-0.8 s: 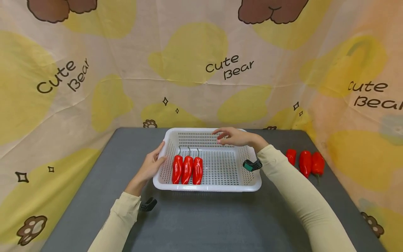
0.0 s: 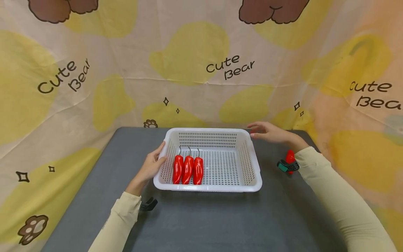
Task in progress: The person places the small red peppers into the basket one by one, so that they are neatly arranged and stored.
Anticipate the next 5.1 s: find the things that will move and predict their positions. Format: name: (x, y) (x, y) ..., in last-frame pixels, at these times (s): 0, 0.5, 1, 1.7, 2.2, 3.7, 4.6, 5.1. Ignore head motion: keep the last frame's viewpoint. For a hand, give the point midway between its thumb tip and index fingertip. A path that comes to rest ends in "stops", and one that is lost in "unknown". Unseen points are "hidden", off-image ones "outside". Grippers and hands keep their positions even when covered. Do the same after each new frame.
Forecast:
small red pepper: (290, 160) (290, 160) (290, 160) (290, 160) (289, 162) (283, 161) (280, 145) (270, 138)
right hand: (247, 133) (267, 139) (279, 148) (289, 152) (290, 157) (279, 156) (276, 137) (266, 133)

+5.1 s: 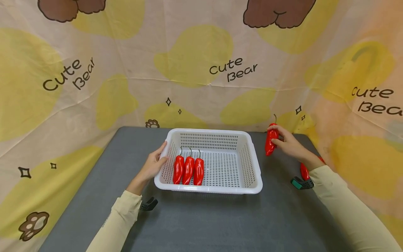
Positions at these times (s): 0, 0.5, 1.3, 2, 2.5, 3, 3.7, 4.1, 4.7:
small red pepper: (271, 140) (257, 136) (230, 133) (218, 137) (213, 141) (211, 144) (209, 154) (210, 164) (209, 170)
right hand: (267, 135) (252, 132) (225, 129) (214, 131) (209, 134) (207, 137) (204, 148) (205, 159) (204, 166)

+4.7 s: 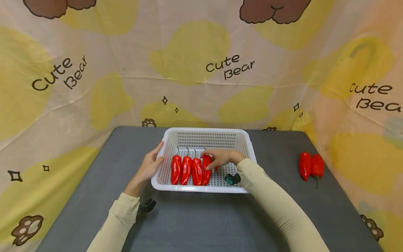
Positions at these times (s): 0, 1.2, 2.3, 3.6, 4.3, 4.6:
right hand: (201, 165) (202, 163) (202, 154) (249, 136) (279, 145) (287, 147)

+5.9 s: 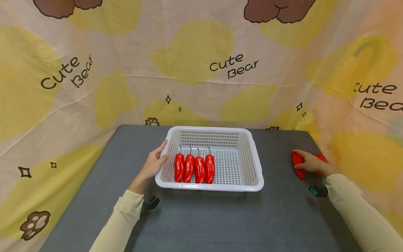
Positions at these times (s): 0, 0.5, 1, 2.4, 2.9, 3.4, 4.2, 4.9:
small red pepper: (298, 165) (296, 157) (290, 149) (261, 142) (254, 143) (246, 146) (231, 153) (223, 161)
right hand: (293, 159) (291, 149) (287, 140) (260, 135) (252, 137) (244, 140) (228, 149) (218, 157)

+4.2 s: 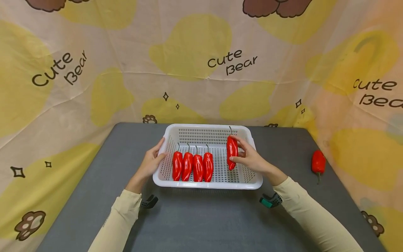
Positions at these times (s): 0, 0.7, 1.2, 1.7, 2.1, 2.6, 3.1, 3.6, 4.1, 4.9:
small red pepper: (232, 153) (222, 161) (220, 165) (220, 169) stops
right hand: (227, 147) (216, 156) (215, 160) (215, 166) (216, 165) (215, 165) (215, 165) (216, 162) (217, 160) (218, 155)

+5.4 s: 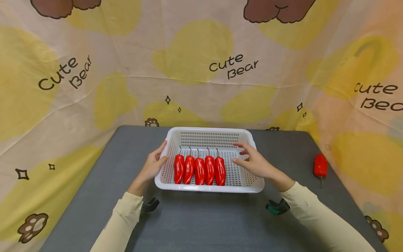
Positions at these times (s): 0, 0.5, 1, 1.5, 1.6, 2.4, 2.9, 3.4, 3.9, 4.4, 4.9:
right hand: (231, 153) (246, 152) (264, 151) (277, 154) (278, 155) (293, 158) (300, 159) (308, 161) (317, 163) (319, 166) (316, 168)

